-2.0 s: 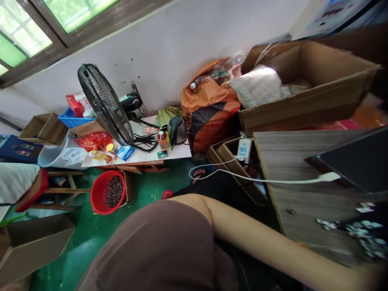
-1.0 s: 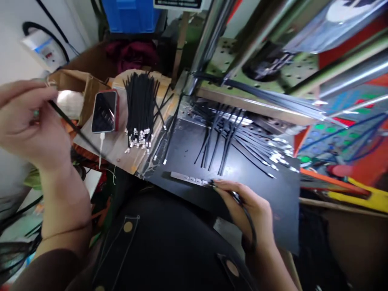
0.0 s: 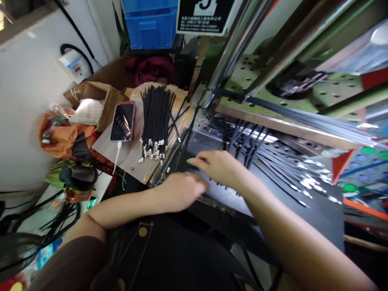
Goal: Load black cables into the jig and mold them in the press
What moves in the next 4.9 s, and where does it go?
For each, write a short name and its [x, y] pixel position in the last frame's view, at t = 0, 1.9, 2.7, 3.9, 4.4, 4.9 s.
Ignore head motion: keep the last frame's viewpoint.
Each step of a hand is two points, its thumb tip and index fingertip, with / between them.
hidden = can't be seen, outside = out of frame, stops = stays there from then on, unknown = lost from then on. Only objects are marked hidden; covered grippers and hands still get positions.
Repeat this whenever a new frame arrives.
set of black cables: [244, 144] [244, 144] [244, 144] [243, 158] [239, 160] [236, 162]
right hand: [192, 159]/[197, 166] [249, 226]/[235, 223] [248, 221]/[237, 215] [284, 115]/[278, 115] unknown

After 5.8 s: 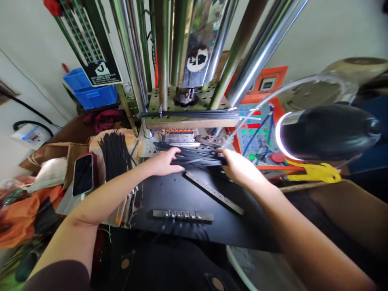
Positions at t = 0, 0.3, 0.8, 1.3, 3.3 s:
slotted metal jig bar: [183, 215] [181, 217] [181, 138] [181, 139] hidden
set of black cables: [183, 231] [181, 230] [180, 168] [181, 172] [179, 170]
left hand: [180, 174]/[181, 161] [155, 224]/[156, 213] unknown
right hand: [220, 166]/[213, 157] [210, 219]/[199, 211] [189, 125]/[191, 119] [188, 137]/[185, 135] [219, 207]/[215, 198]

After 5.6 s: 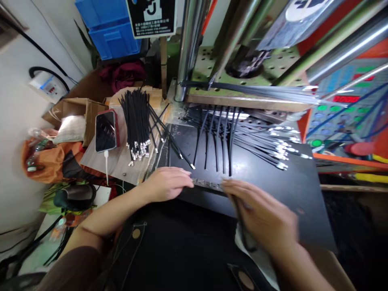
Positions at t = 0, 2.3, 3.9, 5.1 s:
slotted metal jig bar: [206, 184] [210, 186] [198, 183] [203, 180]
slotted metal jig bar: hidden hidden [231, 89] [250, 93]
set of black cables: [217, 139] [217, 139] [217, 139] [218, 119]
set of black cables: [240, 218] [206, 200] [208, 201] [212, 197]
left hand: [183, 184]/[190, 183] [188, 179]/[193, 186] [165, 163]/[169, 169] [203, 96]/[205, 88]
right hand: [225, 193]/[215, 191] [229, 194]/[223, 189] [237, 193]/[230, 194] [273, 113]/[270, 117]

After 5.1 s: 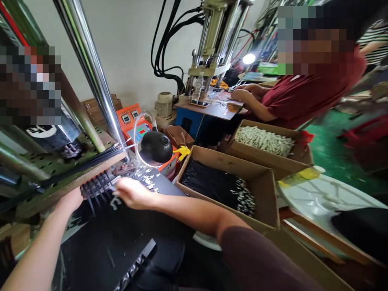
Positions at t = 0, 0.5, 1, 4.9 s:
slotted metal jig bar: [98, 185] [98, 187] [89, 193] [137, 242]
set of black cables: [102, 206] [113, 222] [112, 234] hidden
left hand: [83, 191]/[82, 183] [90, 191]/[85, 188] [82, 206]/[87, 201] outside
right hand: [119, 186]/[121, 188] [125, 174]/[123, 172] [115, 179]/[113, 176] [159, 225]/[152, 215]

